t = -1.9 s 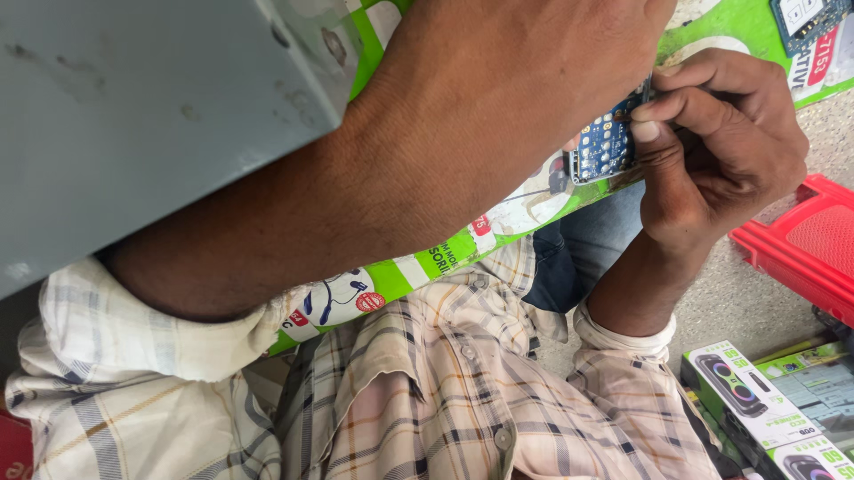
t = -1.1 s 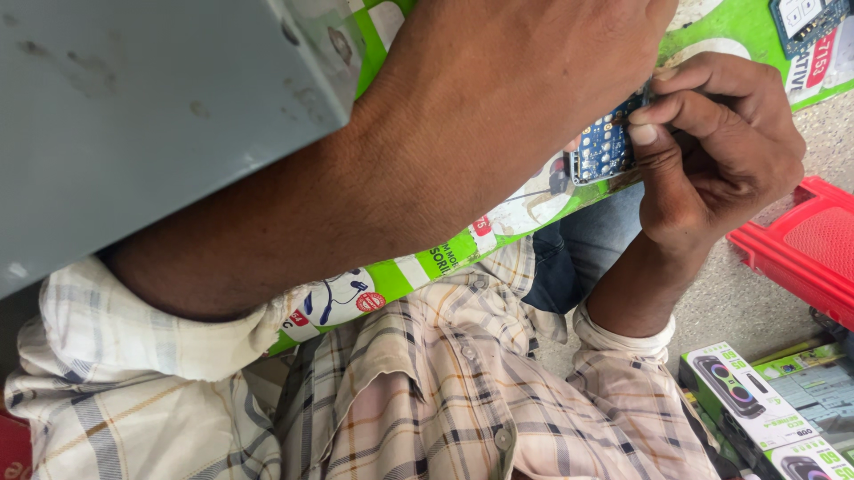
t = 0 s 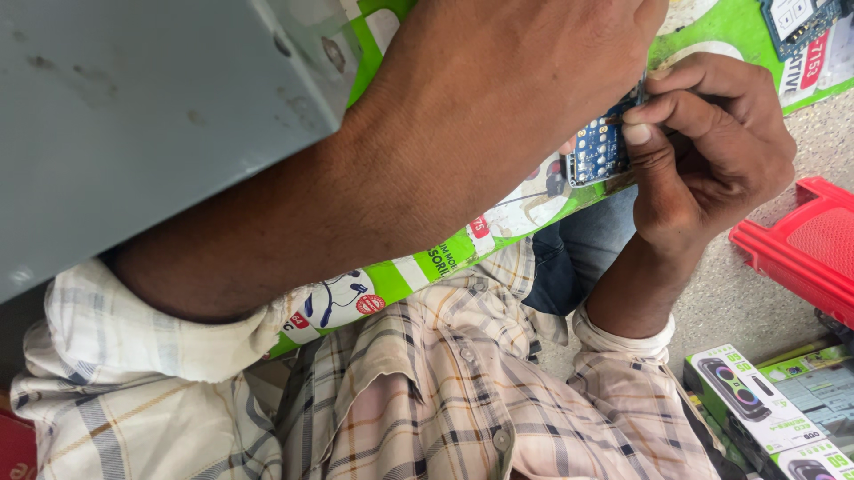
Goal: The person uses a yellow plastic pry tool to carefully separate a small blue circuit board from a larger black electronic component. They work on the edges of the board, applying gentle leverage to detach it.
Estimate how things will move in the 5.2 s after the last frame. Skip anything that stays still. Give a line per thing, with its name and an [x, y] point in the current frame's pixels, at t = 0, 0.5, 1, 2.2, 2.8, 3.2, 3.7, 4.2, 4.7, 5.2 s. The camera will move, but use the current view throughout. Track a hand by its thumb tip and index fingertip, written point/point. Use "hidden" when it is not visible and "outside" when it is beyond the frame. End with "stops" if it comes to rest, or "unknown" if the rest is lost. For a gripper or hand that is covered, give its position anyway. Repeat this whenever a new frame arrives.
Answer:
white keypad dome sticker sheet: hidden hidden hidden outside outside [754, 7] outside outside outside outside
tiny silver metal key dome: hidden hidden hidden hidden hidden hidden hidden [849, 21] [821, 41] hidden
left hand: [551, 18]/[556, 6] [592, 18]/[609, 17] outside outside outside [746, 11]/outside [763, 16]/outside outside outside outside
right hand: [626, 109]/[644, 100] [722, 73]/[724, 64] [768, 44]/[774, 37] [852, 10]/outside outside [746, 7]/outside outside/[804, 39] outside outside/[826, 16] outside/[800, 35]

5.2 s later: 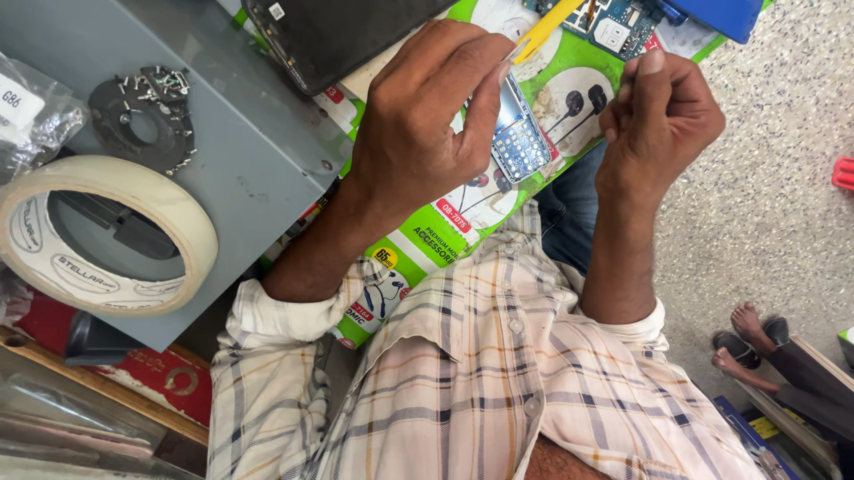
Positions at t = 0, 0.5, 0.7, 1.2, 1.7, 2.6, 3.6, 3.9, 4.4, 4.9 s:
tiny silver metal key dome: hidden hidden hidden hidden hidden [595, 76] hidden hidden hidden [559, 99]
left hand: [496, 68]/[501, 46] [494, 68]/[499, 48] [493, 69]/[499, 49] [489, 72]/[496, 52] [485, 72]/[491, 52] [484, 76]/[492, 53] [483, 78]/[490, 56] [473, 76]/[475, 56] [454, 75]/[458, 65] [441, 74]/[442, 87]
right hand: [668, 30]/[635, 52] [656, 47]/[614, 45] [631, 45]/[608, 55] [652, 43]/[607, 68] [613, 39]/[584, 61] [557, 68]/[571, 53] [615, 45]/[596, 51] [629, 45]/[590, 53] [589, 78]/[591, 69] [558, 77]/[561, 60]

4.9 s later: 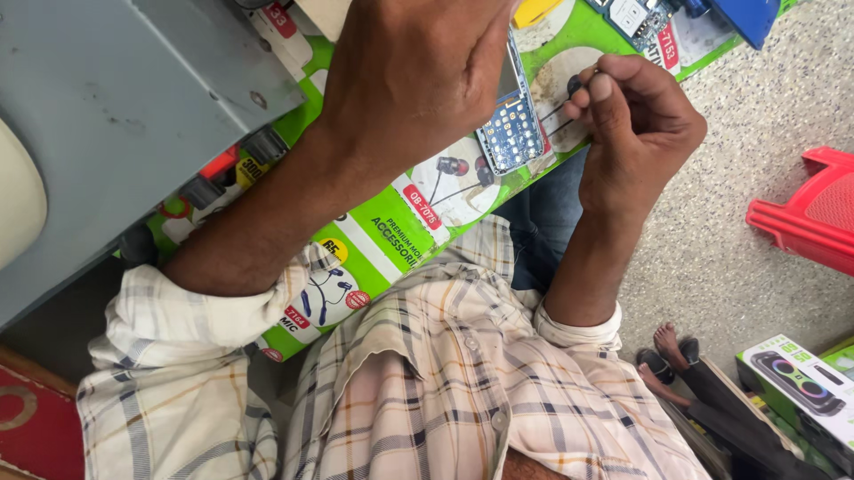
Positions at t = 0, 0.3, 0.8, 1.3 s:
left hand: [496, 1]/[497, 16] [497, 5]/[489, 19] [489, 8]/[478, 26] [490, 8]/[472, 30]
right hand: [600, 44]/[608, 25] [588, 47]/[606, 23] [580, 48]/[603, 26] [575, 46]/[595, 28]

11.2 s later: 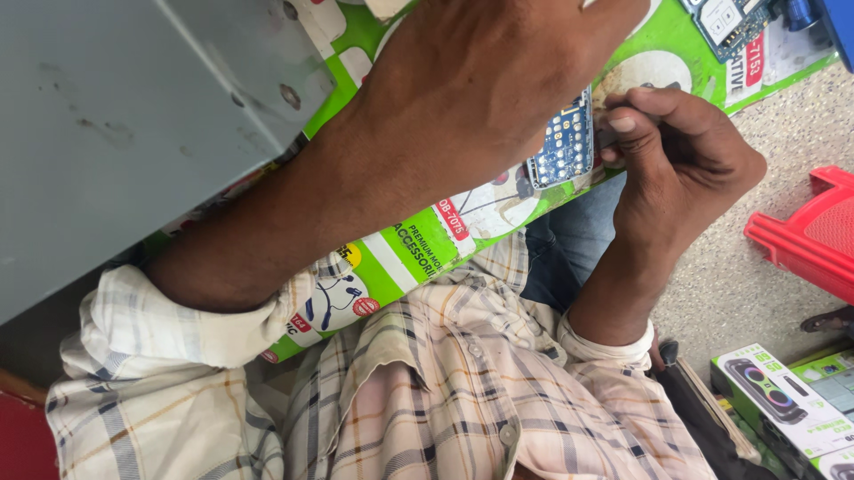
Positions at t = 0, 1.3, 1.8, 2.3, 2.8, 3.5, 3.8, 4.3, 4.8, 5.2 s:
left hand: [552, 58]/[611, 5] [553, 103]/[534, 100] [547, 106]/[544, 95] [559, 110]/[542, 96] [564, 108]/[557, 96] [546, 105]/[534, 96] [541, 109]/[533, 98] [556, 105]/[567, 92] [561, 95]/[555, 87] [562, 100]/[544, 96]

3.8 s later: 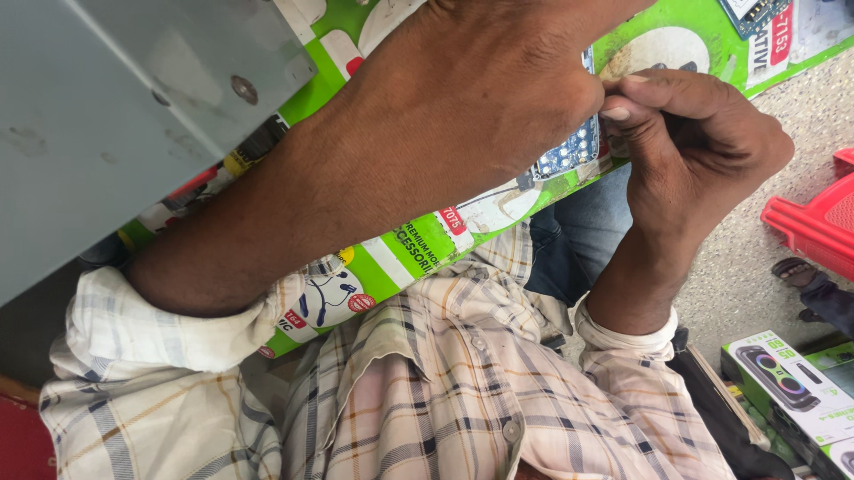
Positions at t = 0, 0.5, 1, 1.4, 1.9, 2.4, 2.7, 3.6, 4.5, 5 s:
left hand: [532, 96]/[523, 85] [547, 92]/[558, 78] [552, 81]/[545, 72] [553, 87]/[534, 82] [542, 33]/[564, 20] [531, 41]/[549, 18] [537, 41]/[549, 18] [536, 28]/[558, 7] [557, 44]/[549, 25] [564, 110]/[556, 74]

